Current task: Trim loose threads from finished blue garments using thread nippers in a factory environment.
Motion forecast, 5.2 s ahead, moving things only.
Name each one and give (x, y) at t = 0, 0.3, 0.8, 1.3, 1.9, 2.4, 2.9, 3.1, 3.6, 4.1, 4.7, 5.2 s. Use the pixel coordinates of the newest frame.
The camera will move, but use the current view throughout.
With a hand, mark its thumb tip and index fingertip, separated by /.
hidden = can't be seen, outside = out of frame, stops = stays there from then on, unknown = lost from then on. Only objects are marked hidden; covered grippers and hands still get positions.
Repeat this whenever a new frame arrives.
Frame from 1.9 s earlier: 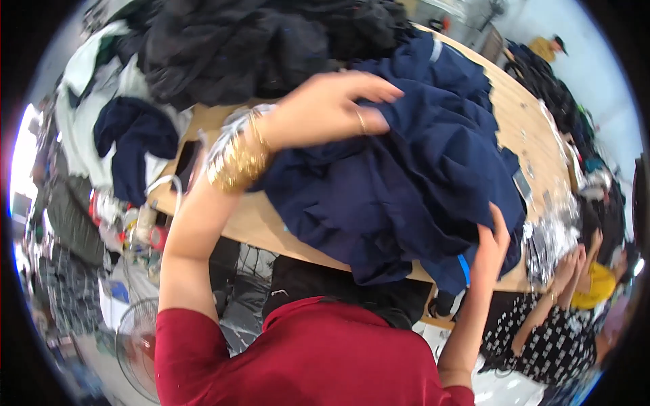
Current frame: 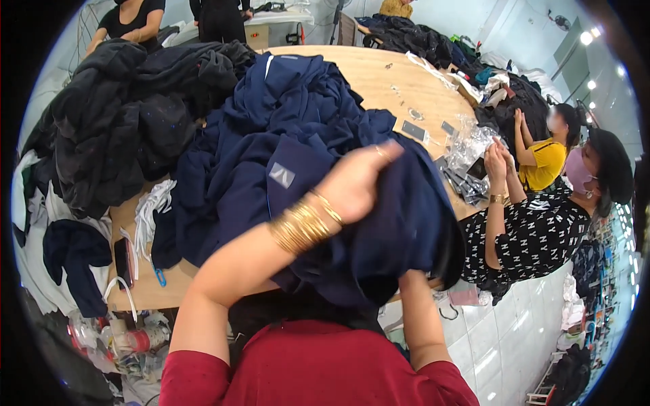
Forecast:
navy shorts with light blue stripes: (376, 218) (390, 208) (389, 265) (422, 252) (443, 298) (458, 213) (301, 39) (284, 141) (291, 172) (301, 172) (296, 177) (304, 177)
left hand: (405, 164)/(414, 173) (377, 243)/(370, 191) (338, 208)/(349, 210) (431, 279)/(453, 244) (468, 349)/(496, 294) (393, 176)/(414, 180) outside (179, 188)/(175, 168) (197, 223)/(184, 209) (219, 222)/(213, 219) (244, 291)/(255, 280) (262, 322)/(274, 318)
right hand: (462, 252)/(459, 241) (472, 261)/(469, 251) (474, 280)/(471, 273) (420, 262)/(425, 249) (498, 262)/(499, 248) (557, 214)/(550, 200) (538, 57)/(532, 53) (441, 160)/(442, 154) (409, 192)/(406, 188) (412, 194)/(411, 194) (378, 184)/(387, 173) (430, 155)/(420, 151)

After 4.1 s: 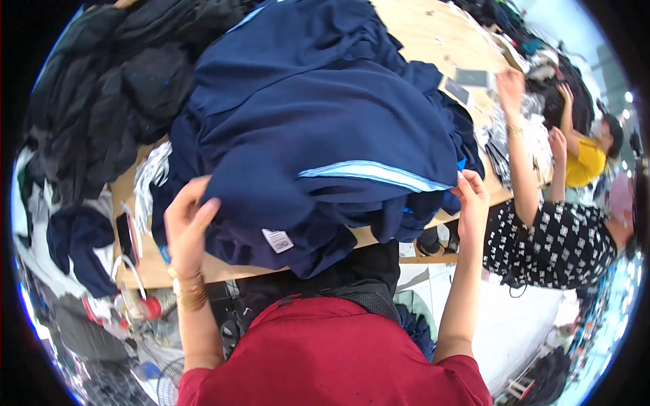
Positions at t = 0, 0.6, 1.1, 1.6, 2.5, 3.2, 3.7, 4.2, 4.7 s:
navy shorts with light blue stripes: (325, 122) (319, 128) (329, 129) (340, 140) (316, 139) stops
blue-handled thread nippers: (165, 253) (165, 253) (165, 253) (165, 253) (165, 253) (165, 253) (164, 260) (229, 234) (445, 174)
left hand: (219, 209)/(212, 202) (253, 287)/(266, 276) (273, 318)/(287, 318) (272, 295)/(282, 294) (190, 194)/(180, 172) (139, 247)/(131, 244) (166, 253)/(167, 266) (216, 239)/(221, 214) (347, 143)/(349, 135)
right hand: (457, 174)/(455, 173) (420, 157)/(433, 145) (489, 138)/(477, 127) (452, 225)/(454, 222) (436, 159)/(437, 148) (444, 167)/(441, 158) (445, 171)/(442, 164) (325, 241)/(322, 196) (426, 169)/(425, 163)

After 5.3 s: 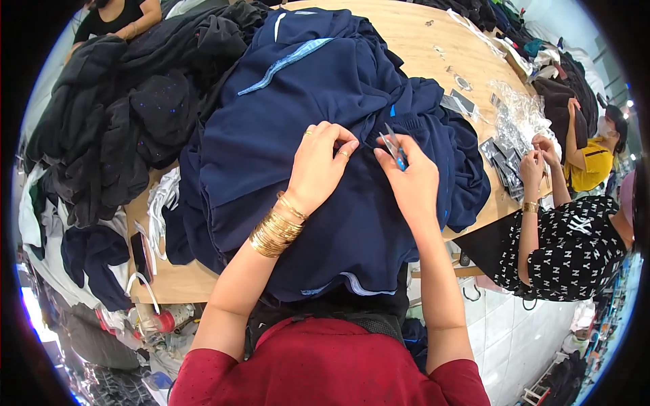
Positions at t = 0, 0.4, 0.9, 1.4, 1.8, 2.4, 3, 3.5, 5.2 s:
navy shorts with light blue stripes: (305, 162) (309, 163) (307, 160) (307, 167) (307, 167) (293, 203) (321, 203) (312, 221) (319, 226)
blue-handled thread nippers: (394, 149) (386, 153) (376, 149) (389, 154) (411, 138) (380, 296) (514, 204) (443, 260) (367, 178)
left hand: (352, 144)/(347, 139) (351, 137)/(346, 137) (353, 136)/(349, 135) (304, 133)/(302, 132) (195, 183)/(180, 179) (224, 277)/(219, 241) (273, 243)/(270, 234) (280, 277)/(279, 272) (333, 180)/(333, 172)
right hand: (377, 153)/(388, 146) (381, 158)/(395, 148) (375, 153)/(391, 154) (386, 156)/(402, 156) (388, 143)/(406, 133) (379, 292)/(382, 286) (477, 189)/(485, 187) (439, 260)/(444, 266) (361, 178)/(359, 160)

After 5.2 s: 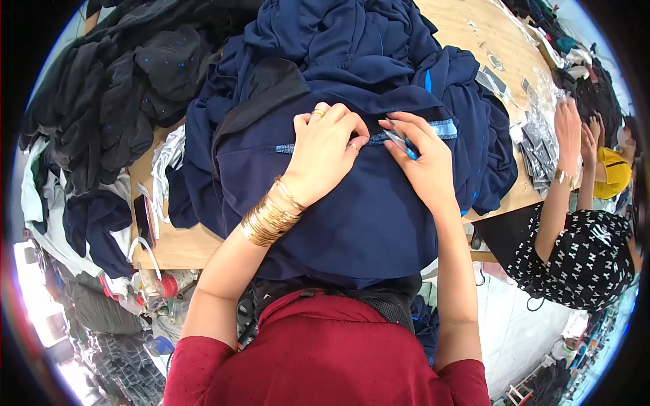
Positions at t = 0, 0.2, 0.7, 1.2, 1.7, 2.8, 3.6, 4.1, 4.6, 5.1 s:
navy shorts with light blue stripes: (340, 193) (340, 190) (337, 191) (331, 220) (331, 236) (318, 235) (317, 234) (317, 234) (315, 236) (312, 239)
blue-handled thread nippers: (401, 142) (390, 135) (395, 127) (470, 168) (475, 203) (398, 211) (385, 215) (399, 236) (389, 236) (398, 208)
left hand: (359, 142)/(360, 132) (350, 137)/(353, 126) (336, 150)/(334, 134) (333, 193)/(335, 180) (346, 214)/(349, 200) (345, 199)/(352, 197) (344, 196)/(351, 194) (342, 196)/(353, 179) (335, 194)/(344, 164) (334, 195)/(340, 162)
right hand: (392, 142)/(391, 122) (385, 141)/(390, 123) (387, 137)/(394, 128) (424, 182)/(431, 171) (429, 209)/(438, 197) (377, 219)/(401, 201) (370, 223)/(392, 205) (364, 213)/(371, 193) (367, 206)/(365, 196) (373, 223)/(401, 194)

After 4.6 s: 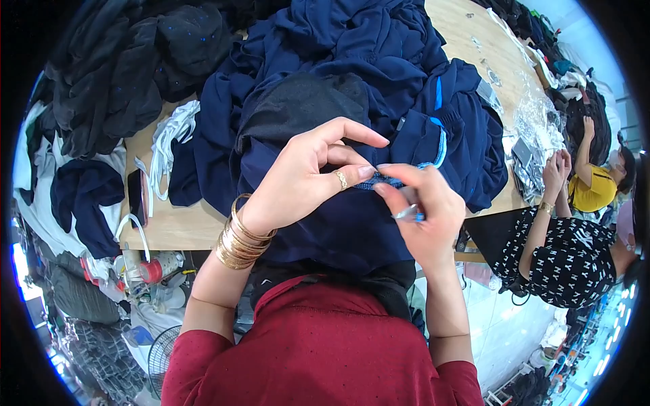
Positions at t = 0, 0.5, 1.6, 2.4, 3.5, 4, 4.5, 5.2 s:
blue-handled thread nippers: (411, 211) (420, 187) (402, 188) (426, 189) (403, 184) stops
right hand: (391, 185)/(394, 173) (397, 199)/(423, 175) (392, 196)/(409, 179) (410, 196)/(427, 180) (392, 196)/(412, 178) (393, 193)/(414, 175) stops

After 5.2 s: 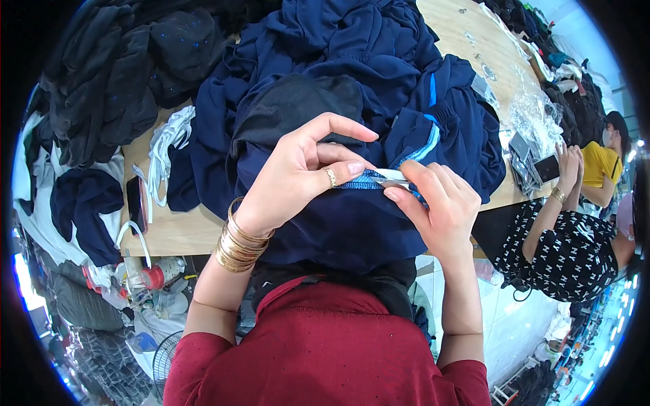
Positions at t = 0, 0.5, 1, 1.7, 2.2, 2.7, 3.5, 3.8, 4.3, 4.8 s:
navy shorts with light blue stripes: (340, 208) (342, 206) (341, 206) (340, 206) (348, 200) (351, 198) (350, 206) stops
blue-handled thread nippers: (396, 181) (411, 182) (402, 178) (400, 183) (461, 182) (438, 164) (436, 192) (459, 189) (421, 190) (437, 186)
right hand: (389, 189)/(407, 171) (397, 190)/(416, 171) (388, 188)/(406, 170) (388, 192)/(406, 175) (432, 178)/(438, 154) (403, 169)/(407, 167) (406, 181)/(410, 169) (430, 179)/(433, 167) (406, 196)/(426, 181) (418, 189)/(434, 179)

